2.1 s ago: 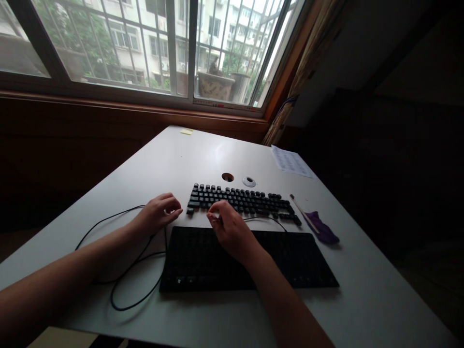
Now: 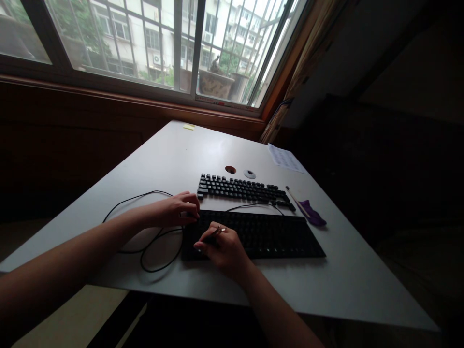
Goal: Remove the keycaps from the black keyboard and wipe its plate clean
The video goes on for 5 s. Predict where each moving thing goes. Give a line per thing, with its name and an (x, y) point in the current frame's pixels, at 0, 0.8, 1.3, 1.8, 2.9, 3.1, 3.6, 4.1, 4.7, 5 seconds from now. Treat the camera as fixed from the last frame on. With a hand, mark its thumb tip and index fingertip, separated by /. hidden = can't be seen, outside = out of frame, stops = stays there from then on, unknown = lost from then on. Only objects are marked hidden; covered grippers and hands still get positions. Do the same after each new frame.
wire keycap puller: (212, 236) (223, 217) (229, 216) (231, 213) (234, 218) (231, 221) (222, 226) (222, 198) (214, 199) (215, 199)
black keycap: hidden (205, 225) (205, 222) (205, 219) (203, 215) (204, 216) (202, 219) (213, 198) (207, 198) (207, 197)
left hand: (195, 220)/(198, 220) (199, 221)/(206, 218) (204, 228)/(205, 214) (203, 225)/(209, 212) (202, 220)/(202, 212) (203, 224)/(202, 214) (204, 224)/(201, 215) (196, 200)/(197, 200) (190, 197)/(192, 198) (190, 198)/(192, 198)
right hand: (195, 244)/(201, 247) (213, 216)/(215, 221) (219, 213)/(216, 214) (231, 209)/(229, 210) (225, 214)/(219, 215) (213, 218)/(212, 216) (206, 224)/(205, 217) (216, 203)/(215, 199) (210, 202)/(207, 198) (210, 201)/(208, 195)

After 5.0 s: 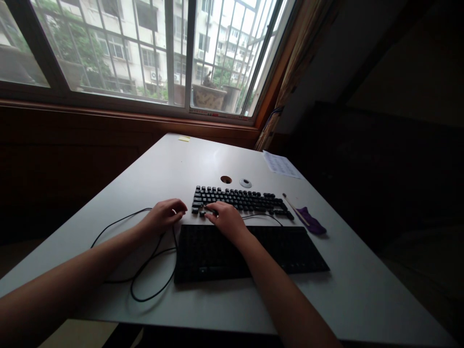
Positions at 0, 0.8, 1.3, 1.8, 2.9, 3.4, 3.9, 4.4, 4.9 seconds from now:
wire keycap puller: (211, 212) (209, 216) (210, 215) (214, 212) (283, 221) (286, 222) (285, 225) (266, 243) (231, 258)
left hand: (184, 213)/(187, 212) (183, 213)/(186, 214) (184, 213)/(186, 214) (185, 213)/(187, 213) (187, 216)/(190, 206) (187, 216)/(191, 206) (185, 211)/(190, 206) (189, 215)/(193, 217) (193, 235)/(201, 235)
right hand: (206, 215)/(203, 209) (209, 218)/(201, 211) (209, 217)/(202, 209) (210, 213)/(203, 204) (276, 222)/(272, 214) (280, 225)/(276, 217) (298, 225)/(281, 219) (273, 230)/(255, 237) (219, 253)/(223, 259)

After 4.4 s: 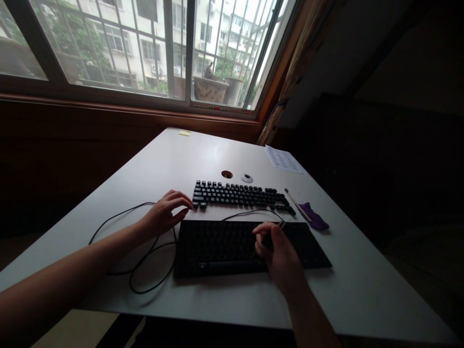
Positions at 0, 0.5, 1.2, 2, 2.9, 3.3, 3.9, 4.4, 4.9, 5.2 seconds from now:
wire keycap puller: (267, 239) (231, 253) (212, 258) (229, 249) (235, 245) (235, 244) (236, 245) (225, 236) (223, 244) (218, 247)
black keycap: (203, 265) (203, 265) hidden hidden (209, 243) (206, 242) (206, 242) (199, 231) (202, 232) (205, 235)
left hand: (189, 210)/(193, 211) (193, 229)/(200, 230) (194, 237)/(203, 233) (194, 239)/(203, 235) (203, 248)/(209, 240) (201, 248)/(206, 241) (203, 248)/(207, 240) (197, 237)/(204, 229) (196, 236)/(206, 229) (196, 239)/(209, 232)
right hand: (274, 225)/(256, 232) (218, 247)/(223, 253) (205, 254)/(207, 263) (215, 240)/(218, 254) (219, 237)/(219, 242) (219, 238)/(219, 242) (218, 240)/(219, 243) (235, 234)/(242, 223) (217, 243)/(217, 232) (215, 244)/(212, 237)

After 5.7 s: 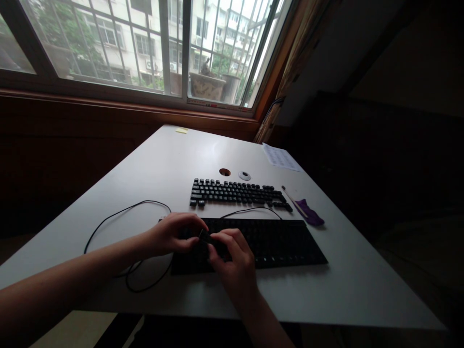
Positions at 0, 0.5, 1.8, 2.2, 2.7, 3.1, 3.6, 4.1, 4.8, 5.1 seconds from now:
wire keycap puller: (218, 246) (218, 245) (223, 246) (223, 246) (226, 234) (217, 230) (221, 215) (220, 209) (217, 211) (217, 213)
black keycap: (204, 235) (200, 232) (197, 225) (196, 225) (199, 228) (201, 227) (209, 212) (211, 207) stops
left hand: (197, 240)/(206, 232) (198, 238)/(203, 230) (197, 231)/(196, 227) (196, 231)/(195, 226) (198, 235)/(199, 228) (199, 233)/(199, 226) (197, 223)/(198, 213) (187, 205)/(187, 200) stops
right hand: (214, 245)/(211, 239) (214, 244)/(211, 238) (220, 241)/(216, 240) (220, 242)/(215, 241) (219, 230)/(215, 229) (207, 232)/(205, 226) (214, 216)/(212, 212) (215, 209)/(214, 208) (215, 211)/(208, 205) (215, 213)/(208, 206)

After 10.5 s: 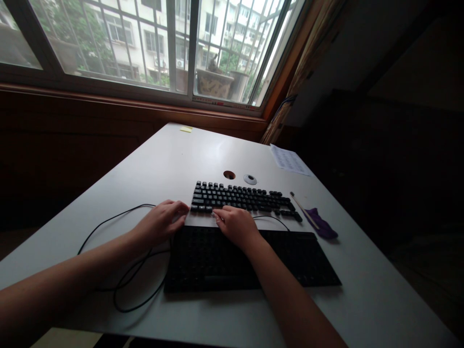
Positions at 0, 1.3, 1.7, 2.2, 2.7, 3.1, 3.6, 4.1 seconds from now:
wire keycap puller: (219, 219) (212, 228) (204, 234) (231, 251) (269, 273) (278, 283) (272, 282) (277, 281)
left hand: (185, 217)/(190, 213) (196, 236)/(203, 226) (192, 234)/(195, 235) (201, 253)/(198, 256) (199, 267)/(201, 270) (196, 280)/(205, 277) (196, 284)/(207, 278) (195, 284)/(205, 278)
right hand: (216, 216)/(214, 215) (210, 226)/(216, 231) (203, 240)/(203, 234) (232, 254)/(222, 247) (271, 264)/(270, 266) (278, 276)/(277, 276) (273, 274)/(271, 274) (280, 271)/(280, 272)

